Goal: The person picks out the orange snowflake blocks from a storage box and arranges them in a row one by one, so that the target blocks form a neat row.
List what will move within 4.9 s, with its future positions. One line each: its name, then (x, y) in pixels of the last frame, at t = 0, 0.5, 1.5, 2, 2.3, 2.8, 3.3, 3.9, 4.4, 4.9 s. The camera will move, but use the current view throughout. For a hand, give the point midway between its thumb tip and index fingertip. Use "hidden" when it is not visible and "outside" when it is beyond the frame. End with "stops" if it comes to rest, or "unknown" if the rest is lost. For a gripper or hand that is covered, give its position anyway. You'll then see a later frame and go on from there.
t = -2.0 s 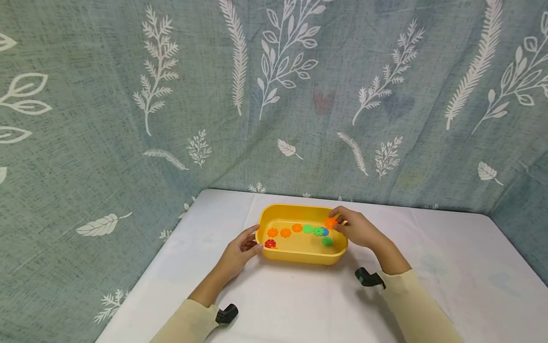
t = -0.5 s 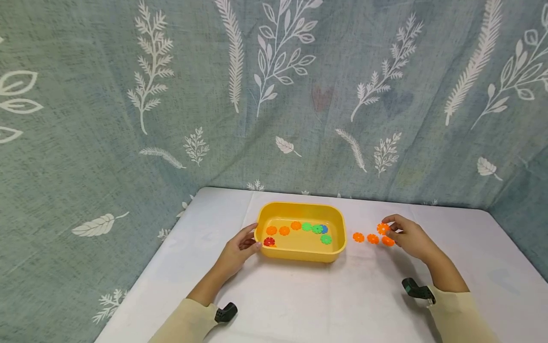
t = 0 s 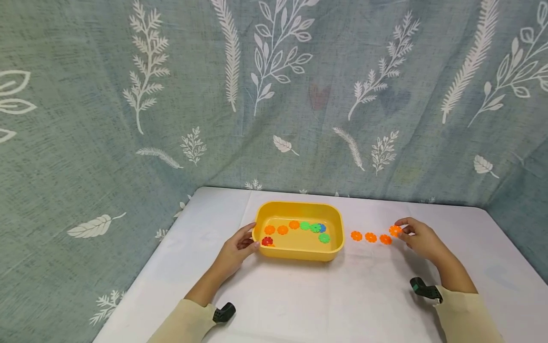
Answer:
orange snowflake block: (395, 231) (400, 236) (401, 238) stops
right hand: (384, 230) (391, 236) (392, 238) (392, 239) (391, 239) (385, 233) (344, 212) (302, 230) (289, 248) (274, 245)

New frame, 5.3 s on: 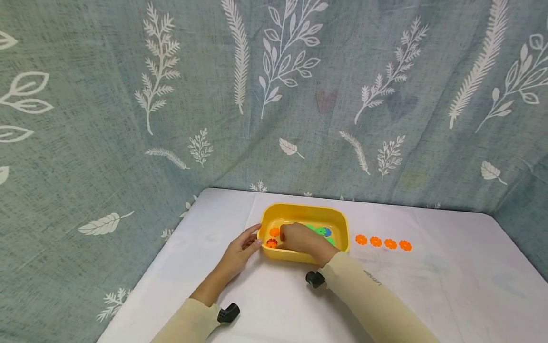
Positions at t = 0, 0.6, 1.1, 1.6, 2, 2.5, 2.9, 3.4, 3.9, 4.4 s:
orange snowflake block: (274, 246) (276, 240) (274, 238) (276, 233) (285, 231) (311, 224) (333, 223) (354, 223) (373, 227) (395, 230)
right hand: (270, 243) (264, 241) (266, 242) (270, 233) (278, 229) (303, 222) (326, 221) (347, 223) (365, 226) (386, 227)

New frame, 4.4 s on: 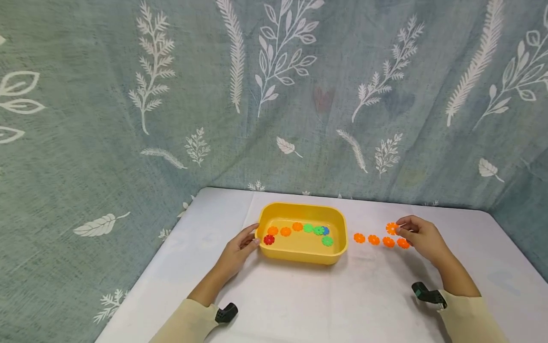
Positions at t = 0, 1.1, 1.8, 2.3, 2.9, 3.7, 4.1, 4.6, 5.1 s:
orange snowflake block: (392, 229) (417, 241) (418, 243) stops
right hand: (384, 226) (410, 240) (411, 242) (412, 243) (401, 233) (331, 210) (296, 211) (273, 220) (272, 227)

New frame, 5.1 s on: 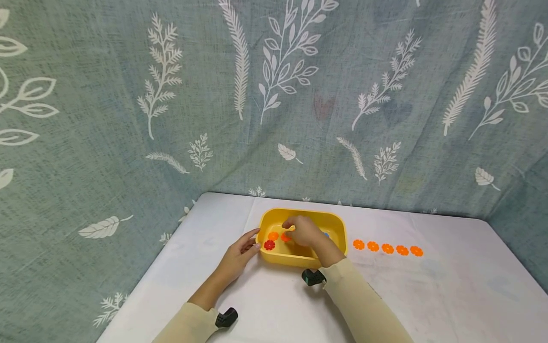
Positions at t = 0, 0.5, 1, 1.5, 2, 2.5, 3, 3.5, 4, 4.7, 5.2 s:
orange snowflake block: (286, 237) (286, 236) (287, 236) (287, 236) (289, 235) (290, 236) (297, 234) (314, 231) (343, 231) (378, 238) (403, 243)
right hand: (273, 231) (272, 237) (273, 237) (270, 237) (278, 237) (278, 238) (285, 237) (303, 229) (332, 229) (366, 237) (392, 242)

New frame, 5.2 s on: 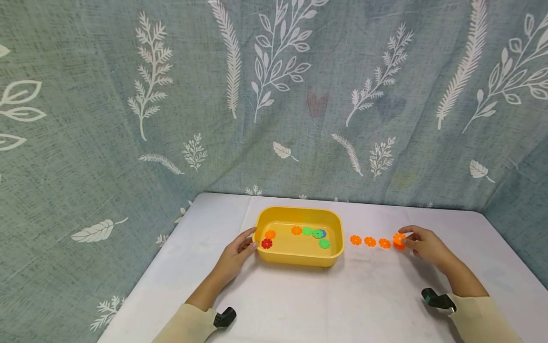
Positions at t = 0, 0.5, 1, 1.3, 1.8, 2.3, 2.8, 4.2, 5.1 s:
orange snowflake block: (399, 238) (415, 241) (425, 243) (428, 245) stops
right hand: (388, 237) (406, 240) (418, 241) (420, 242) (419, 243) (411, 236) (363, 215) (286, 224) (287, 237)

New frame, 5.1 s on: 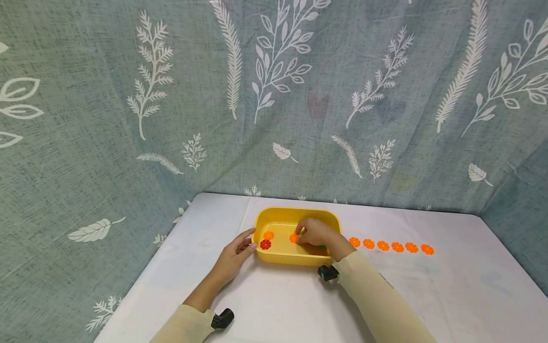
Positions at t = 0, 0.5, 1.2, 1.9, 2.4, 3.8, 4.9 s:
orange snowflake block: (295, 238) (295, 238) (303, 232) (331, 232) (353, 230) (432, 237) (442, 250)
right hand: (286, 238) (287, 236) (294, 231) (322, 231) (344, 229) (423, 236) (436, 249)

